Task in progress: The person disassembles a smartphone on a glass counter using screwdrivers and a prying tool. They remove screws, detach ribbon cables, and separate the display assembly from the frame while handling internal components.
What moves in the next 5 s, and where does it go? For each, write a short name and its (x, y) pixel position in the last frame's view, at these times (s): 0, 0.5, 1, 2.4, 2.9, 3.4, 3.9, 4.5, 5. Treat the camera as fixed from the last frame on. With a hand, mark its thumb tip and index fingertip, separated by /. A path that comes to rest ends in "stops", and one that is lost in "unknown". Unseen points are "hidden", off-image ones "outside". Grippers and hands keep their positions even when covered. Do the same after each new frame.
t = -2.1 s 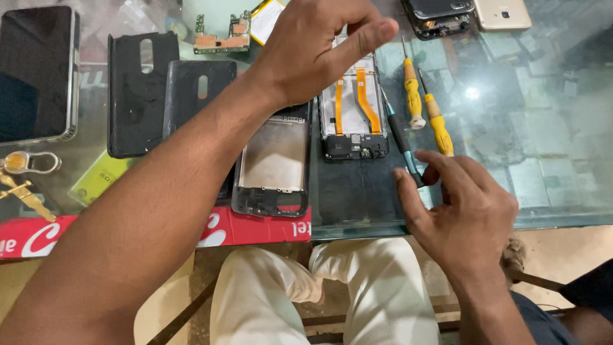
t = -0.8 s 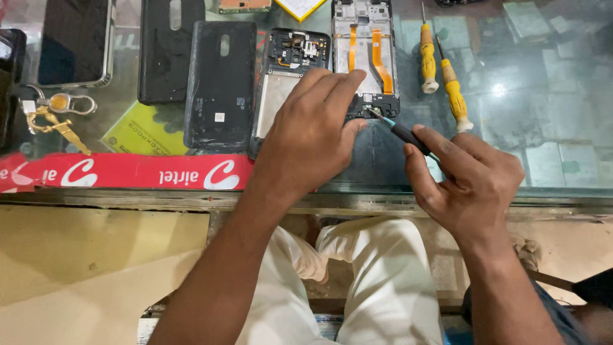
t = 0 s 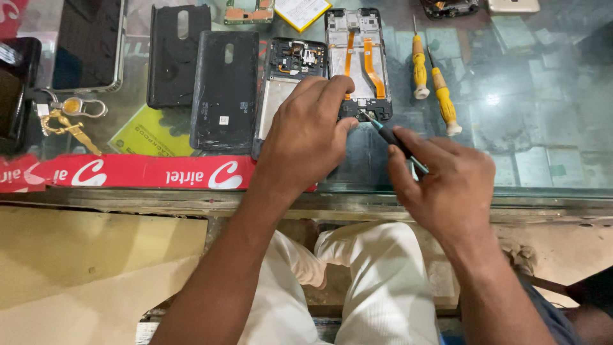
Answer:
phone display assembly with orange ribbon cables: (358, 63) outside outside outside outside outside outside outside outside
black and teal tweezers: (393, 140) (376, 75) (372, 76) (421, 82) (409, 83) (389, 86) (373, 56) (372, 60) (388, 30)
left hand: (351, 121)/(349, 84) (349, 64)/(347, 34) (355, 66)/(350, 48) (358, 67)/(356, 38) (330, 65)/(346, 34) (334, 64)/(342, 29) (336, 61)/(332, 25) (339, 62)/(338, 28) (338, 63)/(346, 27)
right hand: (397, 139)/(400, 122) (379, 81)/(383, 68) (374, 87)/(380, 78) (420, 87)/(427, 69) (410, 95)/(413, 70) (389, 96)/(393, 76) (379, 67)/(386, 59) (375, 65)/(387, 65) (390, 37)/(396, 43)

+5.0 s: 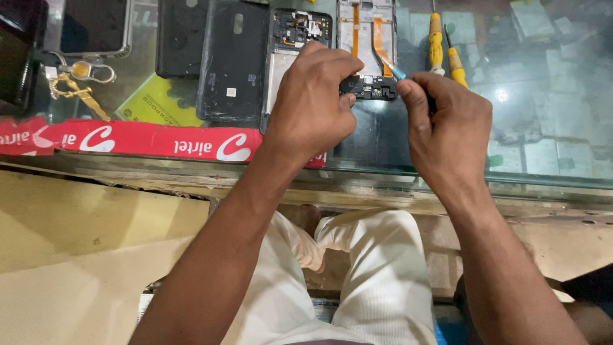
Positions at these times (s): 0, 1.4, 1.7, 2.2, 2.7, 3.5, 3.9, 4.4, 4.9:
phone display assembly with orange ribbon cables: (368, 43) (368, 49) (370, 50) (372, 54) (372, 55) (367, 53) (361, 47) (362, 64) (331, 68)
black and teal tweezers: (399, 75) (388, 102) (404, 76) (436, 80) (426, 90) (379, 183) stops
left hand: (348, 100)/(358, 68) (347, 99)/(358, 70) (348, 101)/(358, 70) (342, 98)/(352, 66) (319, 77)/(338, 50) (301, 87)/(319, 59) (358, 190)/(320, 122) (277, 141)/(318, 77) (283, 60)/(365, 59)
right hand: (401, 84)/(407, 87) (378, 110)/(398, 108) (394, 92)/(410, 96) (436, 95)/(437, 77) (424, 100)/(438, 91) (365, 117)/(375, 92) (376, 93)/(384, 76) (410, 130)/(418, 113) (421, 156)/(427, 148)

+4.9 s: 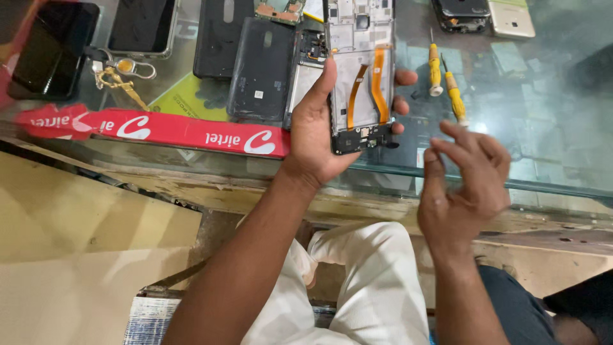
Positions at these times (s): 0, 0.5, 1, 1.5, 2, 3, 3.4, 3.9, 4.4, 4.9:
phone display assembly with orange ribbon cables: (360, 69) (374, 83) (384, 86) (380, 94) (382, 96) (385, 102) (387, 103) (392, 103) stops
yellow screwdriver with dark shaft: (453, 93) (458, 99) (450, 181) (382, 208) (381, 205) (389, 214) (389, 214) (386, 207) stops
left hand: (323, 59)/(388, 63) (328, 59)/(403, 69) (341, 69)/(411, 77) (341, 76)/(403, 74) (346, 81)/(401, 82) (347, 87)/(405, 89) (353, 91)/(412, 92) (359, 94)/(411, 95) (362, 97)/(416, 96) (364, 99)/(417, 100)
right hand: (428, 148)/(435, 139) (465, 122)/(474, 96) (466, 202)/(442, 184) (403, 225)/(385, 205) (401, 216)/(376, 210) (391, 225)/(392, 198) (389, 225)/(390, 198) (386, 215)/(386, 194) (389, 203)/(389, 193) (395, 206)/(410, 191)

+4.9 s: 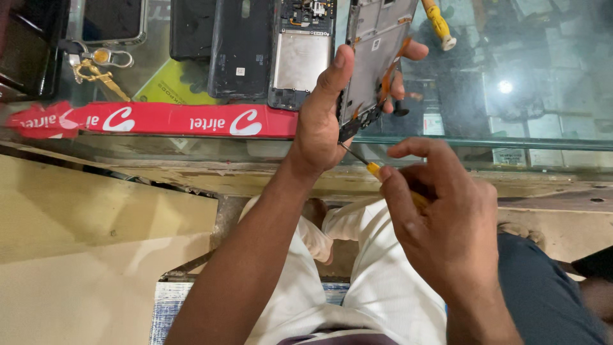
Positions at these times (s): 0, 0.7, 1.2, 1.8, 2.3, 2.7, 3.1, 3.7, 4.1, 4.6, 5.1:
phone display assembly with orange ribbon cables: (374, 59) (378, 62) (376, 60) (376, 60) (376, 59) (375, 59) (376, 62) (377, 64) (380, 56) (361, 61) (364, 61)
yellow screwdriver with dark shaft: (377, 172) (376, 173) (386, 178) (370, 162) (368, 164) (369, 167) (365, 171) (368, 197) (367, 190) (363, 190) (362, 191)
left hand: (336, 53)/(400, 49) (339, 53)/(405, 56) (336, 50)/(403, 49) (340, 49)/(403, 51) (340, 53)/(402, 52) (339, 51)/(401, 50) (338, 54)/(401, 52) (334, 53)/(402, 40) (346, 45)/(413, 36) (317, 46)/(395, 31) (320, 54)/(398, 35)
right hand: (386, 172)/(402, 154) (380, 172)/(381, 160) (365, 190)/(379, 152) (367, 170)/(374, 163) (370, 169)/(369, 157) (365, 176)/(371, 162) (363, 179)/(373, 197) (382, 174)/(342, 181) (378, 171)/(347, 172) (372, 169)/(342, 172) (370, 171)/(342, 173)

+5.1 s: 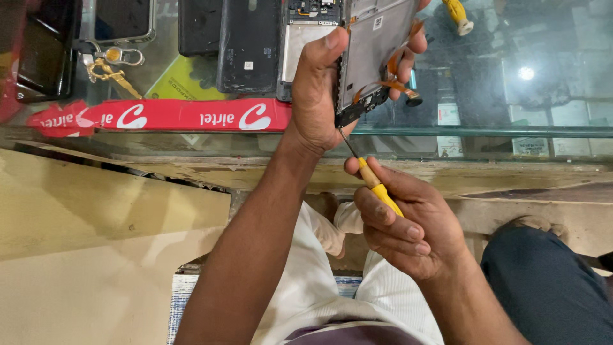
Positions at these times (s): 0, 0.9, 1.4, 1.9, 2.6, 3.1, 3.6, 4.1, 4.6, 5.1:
phone display assembly with orange ribbon cables: (374, 46) (378, 48) (387, 48) (387, 46) (357, 6) (365, 2) (364, 2) (372, 28) (369, 32) (372, 34)
yellow screwdriver with dark shaft: (374, 182) (374, 183) (377, 180) (381, 188) (484, 47) (477, 47) (469, 48) stops
yellow screwdriver with silver shaft: (456, 11) (456, 11) (456, 11) (456, 11) (456, 11) outside outside (389, 174) (379, 168) (378, 167)
left hand: (328, 41)/(411, 17) (333, 45)/(415, 18) (348, 48)/(420, 23) (349, 44)/(418, 23) (321, 17)/outside (325, 13)/outside (326, 13)/outside (329, 20)/outside (331, 20)/outside (332, 25)/outside
right hand: (382, 162)/(353, 164) (383, 161)/(355, 166) (387, 157)/(356, 164) (369, 160)/(349, 163) (472, 63)/(490, 27) (456, 5)/outside outside (391, 184)/(380, 166) (379, 178)/(374, 158) (380, 176)/(374, 159)

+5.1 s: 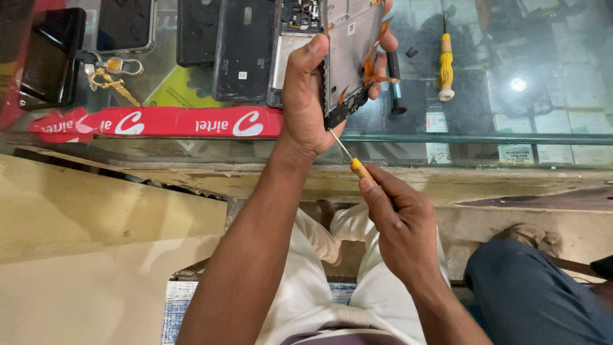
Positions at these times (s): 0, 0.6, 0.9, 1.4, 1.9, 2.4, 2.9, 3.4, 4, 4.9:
phone display assembly with orange ribbon cables: (352, 48) (364, 51) stops
yellow screwdriver with silver shaft: (361, 172) (368, 166) (365, 168) (361, 162) (360, 149) (365, 152) (372, 158) (373, 158) (386, 166) (388, 164)
left hand: (315, 40)/(381, 15) (332, 54)/(391, 29) (324, 49)/(387, 24) (327, 50)/(388, 27) (334, 45)/(394, 29) (330, 45)/(392, 30) (330, 45)/(392, 28) stops
right hand: (366, 181)/(361, 165) (373, 176)/(375, 164) (362, 182)/(366, 157) (365, 168)/(362, 165) (363, 164)/(360, 142) (368, 156)/(374, 156) (377, 155)/(385, 146) (375, 159)/(396, 138) (364, 169)/(395, 133) (366, 168)/(400, 128)

